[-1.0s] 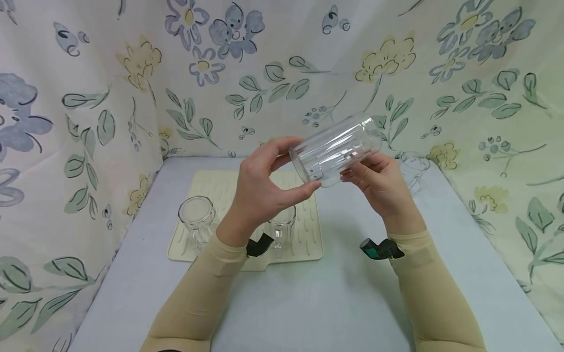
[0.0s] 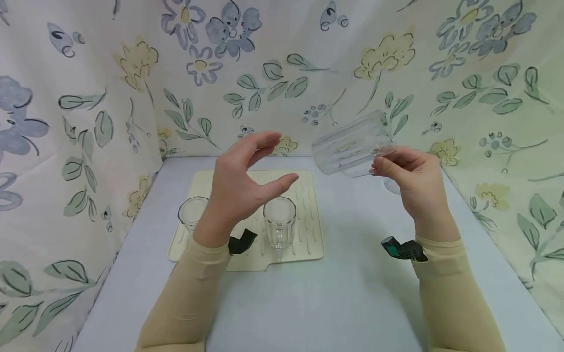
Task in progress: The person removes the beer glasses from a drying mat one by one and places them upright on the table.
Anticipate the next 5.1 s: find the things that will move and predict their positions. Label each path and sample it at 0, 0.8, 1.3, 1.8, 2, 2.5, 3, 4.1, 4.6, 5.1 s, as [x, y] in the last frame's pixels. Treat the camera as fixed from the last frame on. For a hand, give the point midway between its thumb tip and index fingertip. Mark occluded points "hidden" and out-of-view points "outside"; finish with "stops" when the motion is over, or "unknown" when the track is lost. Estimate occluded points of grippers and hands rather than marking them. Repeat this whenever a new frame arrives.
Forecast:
clear glass beer mug: [352, 145] [366, 150] [366, 163] [365, 167] stops
left hand: [286, 158] [255, 145] [209, 131] [175, 134] [166, 141] [169, 159] [186, 180] [191, 184] stops
right hand: [378, 161] [384, 160] [378, 169] [377, 173] [376, 173] [375, 174] [375, 174] [374, 174] [382, 170] [384, 152]

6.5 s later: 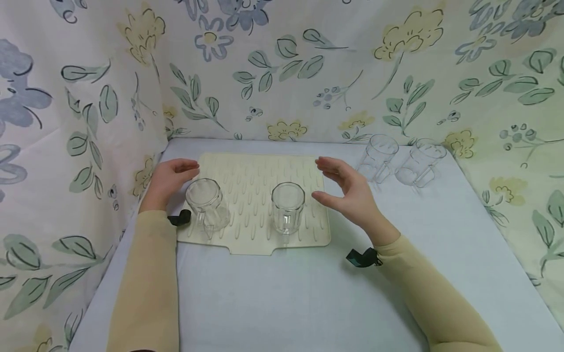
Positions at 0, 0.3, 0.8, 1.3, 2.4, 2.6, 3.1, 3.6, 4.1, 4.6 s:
clear glass beer mug: [287, 207] [287, 207] [287, 207] [285, 207] [308, 183] [310, 182] [316, 178] [318, 176] stops
left hand: [196, 166] [196, 167] [196, 167] [196, 167] [182, 153] [175, 148] [164, 136] [178, 127] [222, 137] [246, 149]
right hand: [316, 179] [298, 195] [288, 209] [288, 209] [312, 186] [315, 184] [321, 181] [324, 181] stops

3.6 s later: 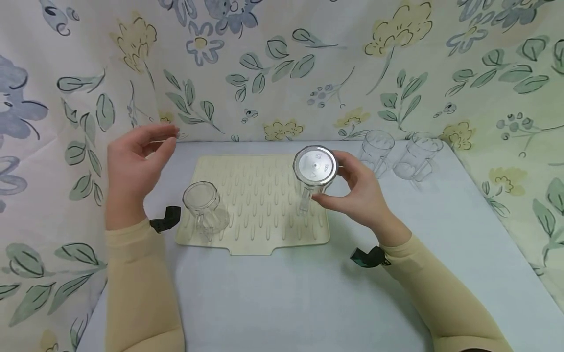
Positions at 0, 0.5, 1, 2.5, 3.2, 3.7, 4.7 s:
clear glass beer mug: [314, 174] [315, 172] [315, 172] [308, 185] [308, 189] [309, 188] [314, 172]
left hand: [171, 132] [213, 140] [236, 150] [299, 185] [302, 191] [301, 191] [296, 179]
right hand: [317, 179] [320, 177] [320, 177] [313, 187] [312, 189] [314, 187] [343, 167]

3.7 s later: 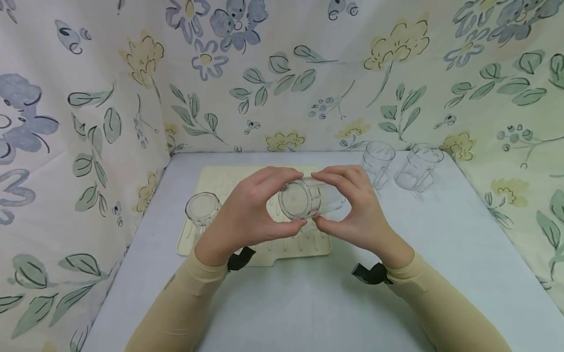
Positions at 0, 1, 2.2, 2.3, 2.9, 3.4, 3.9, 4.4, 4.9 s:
clear glass beer mug: [310, 198] [315, 183] [317, 167] [317, 167] [320, 165] [331, 157] [366, 142] [403, 152] [434, 154]
left hand: [302, 201] [297, 190] [290, 179] [290, 180] [292, 178] [276, 169] [254, 159] [211, 142] [154, 139]
right hand: [315, 198] [343, 178] [335, 181] [336, 182] [341, 181] [353, 176] [387, 162] [429, 169] [459, 176]

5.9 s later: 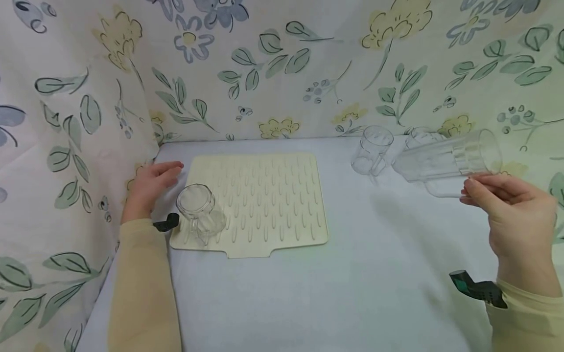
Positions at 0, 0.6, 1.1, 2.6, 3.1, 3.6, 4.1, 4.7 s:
clear glass beer mug: [447, 159] [448, 175] [443, 187] [437, 194] [432, 199] stops
right hand: [473, 177] [469, 191] [463, 200] [458, 208] [498, 148] [349, 124] [224, 169] [202, 201]

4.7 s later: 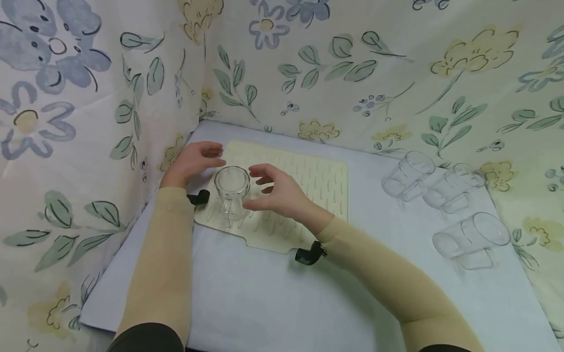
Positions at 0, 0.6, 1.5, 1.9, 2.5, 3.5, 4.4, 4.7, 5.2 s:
clear glass beer mug: [234, 191] [234, 190] [237, 185] [248, 173] [271, 164] [315, 154] [328, 160] stops
left hand: [222, 154] [222, 154] [222, 155] [222, 155] [223, 156] [227, 138] [262, 124] [293, 138] [320, 153]
right hand: [244, 187] [236, 197] [236, 193] [248, 182] [269, 174] [314, 162] [330, 165] [331, 167] [332, 172]

